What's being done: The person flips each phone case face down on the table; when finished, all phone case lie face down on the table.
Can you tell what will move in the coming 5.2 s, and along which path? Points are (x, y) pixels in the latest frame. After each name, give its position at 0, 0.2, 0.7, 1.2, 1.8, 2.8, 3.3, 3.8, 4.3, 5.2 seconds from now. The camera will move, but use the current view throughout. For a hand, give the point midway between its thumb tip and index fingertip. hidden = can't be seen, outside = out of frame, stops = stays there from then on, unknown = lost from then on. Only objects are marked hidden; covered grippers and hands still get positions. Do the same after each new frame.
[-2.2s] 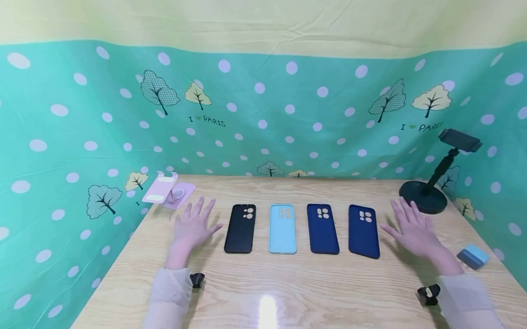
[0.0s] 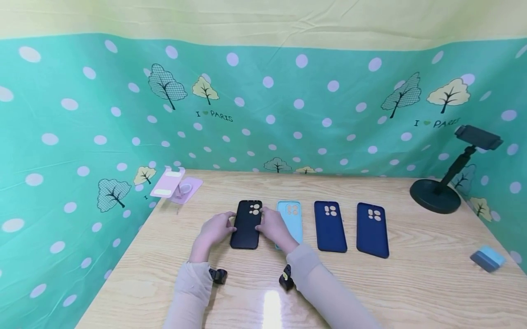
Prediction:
left hand: (232, 223) (232, 223) (230, 223) (229, 220) (232, 213) (244, 211) (247, 217) (241, 228) (238, 228) (246, 217)
right hand: (255, 219) (255, 220) (255, 220) (254, 220) (249, 222) (249, 212) (248, 213) (258, 219) (260, 226) (281, 214)

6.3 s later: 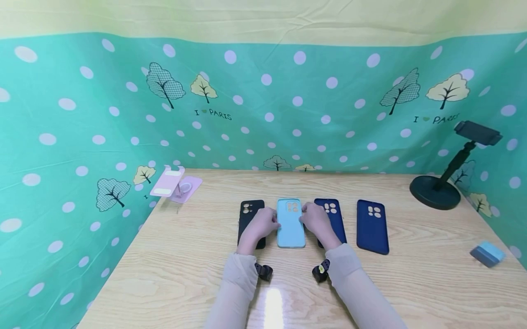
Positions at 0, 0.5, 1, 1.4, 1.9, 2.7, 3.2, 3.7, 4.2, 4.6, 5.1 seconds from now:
light blue phone case: (291, 223) (289, 222) (286, 221) (284, 219) (280, 219) (281, 219) (287, 219) (291, 220) stops
left hand: (276, 227) (275, 223) (273, 214) (274, 210) (276, 208) (277, 207) (280, 215) (278, 228) (276, 224) (275, 223) (278, 214)
right hand: (300, 214) (298, 214) (293, 214) (288, 216) (281, 219) (281, 209) (285, 209) (296, 212) (298, 219) (297, 221) (318, 211)

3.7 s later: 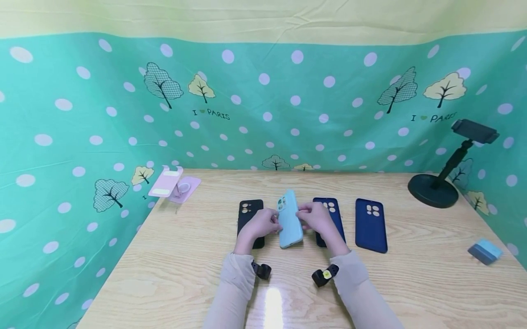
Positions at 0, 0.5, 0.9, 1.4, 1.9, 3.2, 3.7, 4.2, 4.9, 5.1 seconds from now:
navy blue phone case: (329, 222) (329, 222) (329, 222) (329, 222) (329, 222) (327, 221) (324, 218) (317, 217) stops
left hand: (277, 228) (275, 223) (274, 222) (277, 214) (307, 214) (312, 218) (313, 212) (313, 208) (317, 208) (318, 210)
right hand: (294, 212) (297, 219) (296, 220) (316, 210) (339, 211) (337, 216) (331, 217) (320, 217) (321, 210) (322, 207)

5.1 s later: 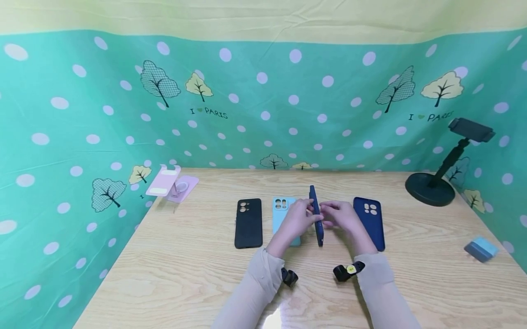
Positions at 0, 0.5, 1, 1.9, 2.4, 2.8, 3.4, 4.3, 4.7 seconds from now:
navy blue phone case: (317, 216) (321, 216) (326, 216) (326, 220) stops
left hand: (316, 209) (321, 214) (320, 224) (314, 225) (314, 225) (314, 221) (343, 216) (355, 229) (356, 223)
right hand: (320, 206) (324, 205) (330, 205) (336, 218) (337, 220) (340, 217) (373, 211) (381, 217) (381, 217)

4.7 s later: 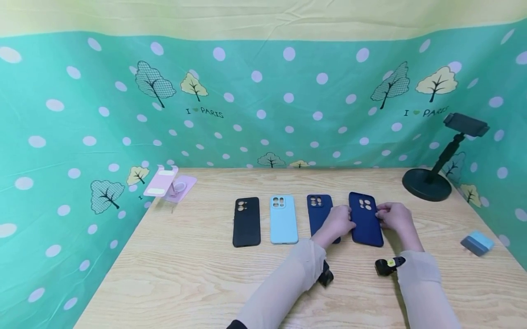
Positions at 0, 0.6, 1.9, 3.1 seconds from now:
left hand: (353, 220) (359, 211) (365, 214) (356, 224)
right hand: (377, 214) (367, 214) (365, 203) (380, 216)

